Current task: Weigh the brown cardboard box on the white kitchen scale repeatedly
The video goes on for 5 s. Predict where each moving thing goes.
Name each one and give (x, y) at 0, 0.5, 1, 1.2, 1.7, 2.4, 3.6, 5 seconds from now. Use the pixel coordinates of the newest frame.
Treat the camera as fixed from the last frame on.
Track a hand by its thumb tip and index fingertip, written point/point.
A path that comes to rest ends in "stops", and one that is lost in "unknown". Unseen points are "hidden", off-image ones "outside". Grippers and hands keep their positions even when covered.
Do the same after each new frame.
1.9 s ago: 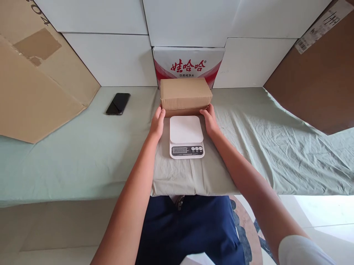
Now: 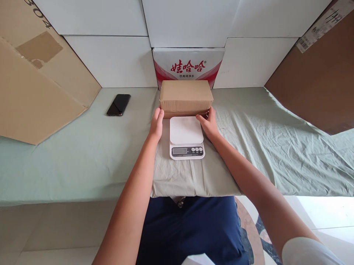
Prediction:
small brown cardboard box: (186, 98) (187, 93) (192, 109) (191, 115) (191, 115) (187, 94) stops
left hand: (161, 110)/(166, 106) (157, 112)/(162, 105) (155, 143)/(158, 122) (155, 146)/(159, 127) (156, 145)/(159, 125) (158, 107)/(163, 105) (164, 110)/(166, 105) (169, 113)/(168, 106)
right hand: (197, 116)/(202, 104) (201, 114)/(207, 99) unknown

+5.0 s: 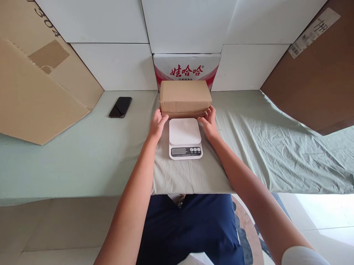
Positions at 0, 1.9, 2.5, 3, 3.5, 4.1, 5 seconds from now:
small brown cardboard box: (185, 99) (188, 117) stops
left hand: (169, 114)/(167, 107) (161, 140)/(158, 129) (156, 137)/(153, 121) (158, 138)/(157, 121) stops

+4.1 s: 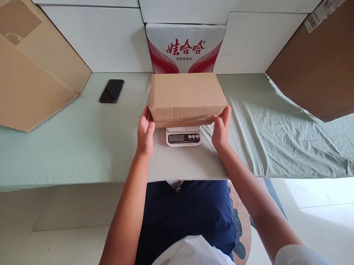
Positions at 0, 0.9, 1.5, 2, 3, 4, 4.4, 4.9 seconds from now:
small brown cardboard box: (187, 100) (186, 100) (187, 100) (186, 100) (187, 100) (188, 89) (182, 77) (182, 84)
left hand: (152, 123)/(152, 105) (153, 124)/(152, 105) (155, 123)/(153, 105) (155, 123)/(152, 104) (156, 123)/(153, 104) (152, 105)/(158, 98) (153, 92)/(159, 87) (161, 103)/(163, 88)
right hand: (214, 114)/(216, 106) (213, 114)/(213, 110) (213, 114)/(214, 108) (213, 115)/(214, 108) (214, 115)/(214, 108) (208, 107)/(214, 95) (199, 93)/(204, 83) (199, 97)/(203, 87)

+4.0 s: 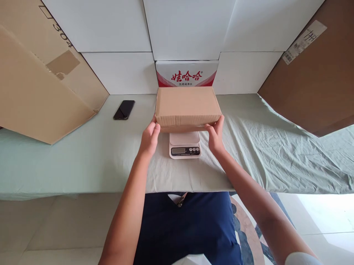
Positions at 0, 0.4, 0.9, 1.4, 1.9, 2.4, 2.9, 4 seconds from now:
small brown cardboard box: (188, 110) (183, 99) (184, 104) (184, 105) (185, 104) (185, 103) (185, 104) (184, 97)
left hand: (158, 123)/(163, 117) (160, 111)/(165, 107) (165, 120)/(167, 108) unknown
right hand: (206, 124)/(210, 114) (198, 112)/(202, 103) (198, 115)/(202, 107) (199, 116)/(203, 108) (198, 116)/(200, 107) (200, 115)/(204, 105) (198, 114)/(202, 106) (195, 115)/(204, 101)

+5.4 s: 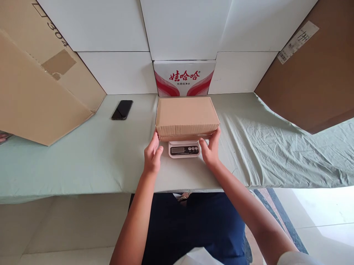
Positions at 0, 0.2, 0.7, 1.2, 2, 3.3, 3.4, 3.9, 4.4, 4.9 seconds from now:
left hand: (162, 146)/(156, 130) (162, 146)/(156, 130) (161, 145)/(155, 130) (141, 142)/(135, 129) (142, 142)/(137, 129) (143, 141)/(140, 129) (144, 141)/(141, 129) (152, 141)/(152, 128) (156, 141)/(155, 128) (158, 142)/(158, 129)
right hand: (200, 138)/(209, 124) (200, 138)/(209, 124) (201, 136)/(210, 124) (217, 130)/(223, 123) (225, 128)/(221, 123) (224, 127)/(219, 125) (224, 127)/(219, 125) (219, 128)/(213, 123) (213, 129)/(208, 122) (211, 130)/(207, 123)

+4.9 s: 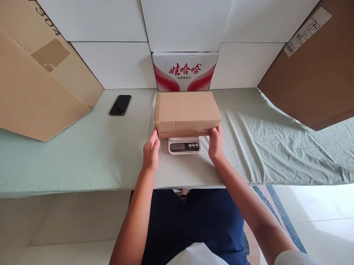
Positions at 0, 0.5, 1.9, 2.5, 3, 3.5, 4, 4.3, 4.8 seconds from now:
small brown cardboard box: (187, 114) (187, 86) (182, 97) (182, 96) (182, 96) (184, 88) (186, 115) stops
left hand: (158, 139)/(157, 125) (158, 105)/(162, 98) (149, 103)/(151, 98) (158, 105)/(161, 100) (161, 105)/(164, 100) (157, 114)/(158, 100) (158, 141)/(156, 125) stops
right hand: (213, 126)/(209, 119) (211, 98)/(210, 96) (201, 102)/(198, 96) (201, 100)/(197, 96) (200, 101)/(197, 96) (205, 110)/(207, 94) (207, 131)/(209, 115) stops

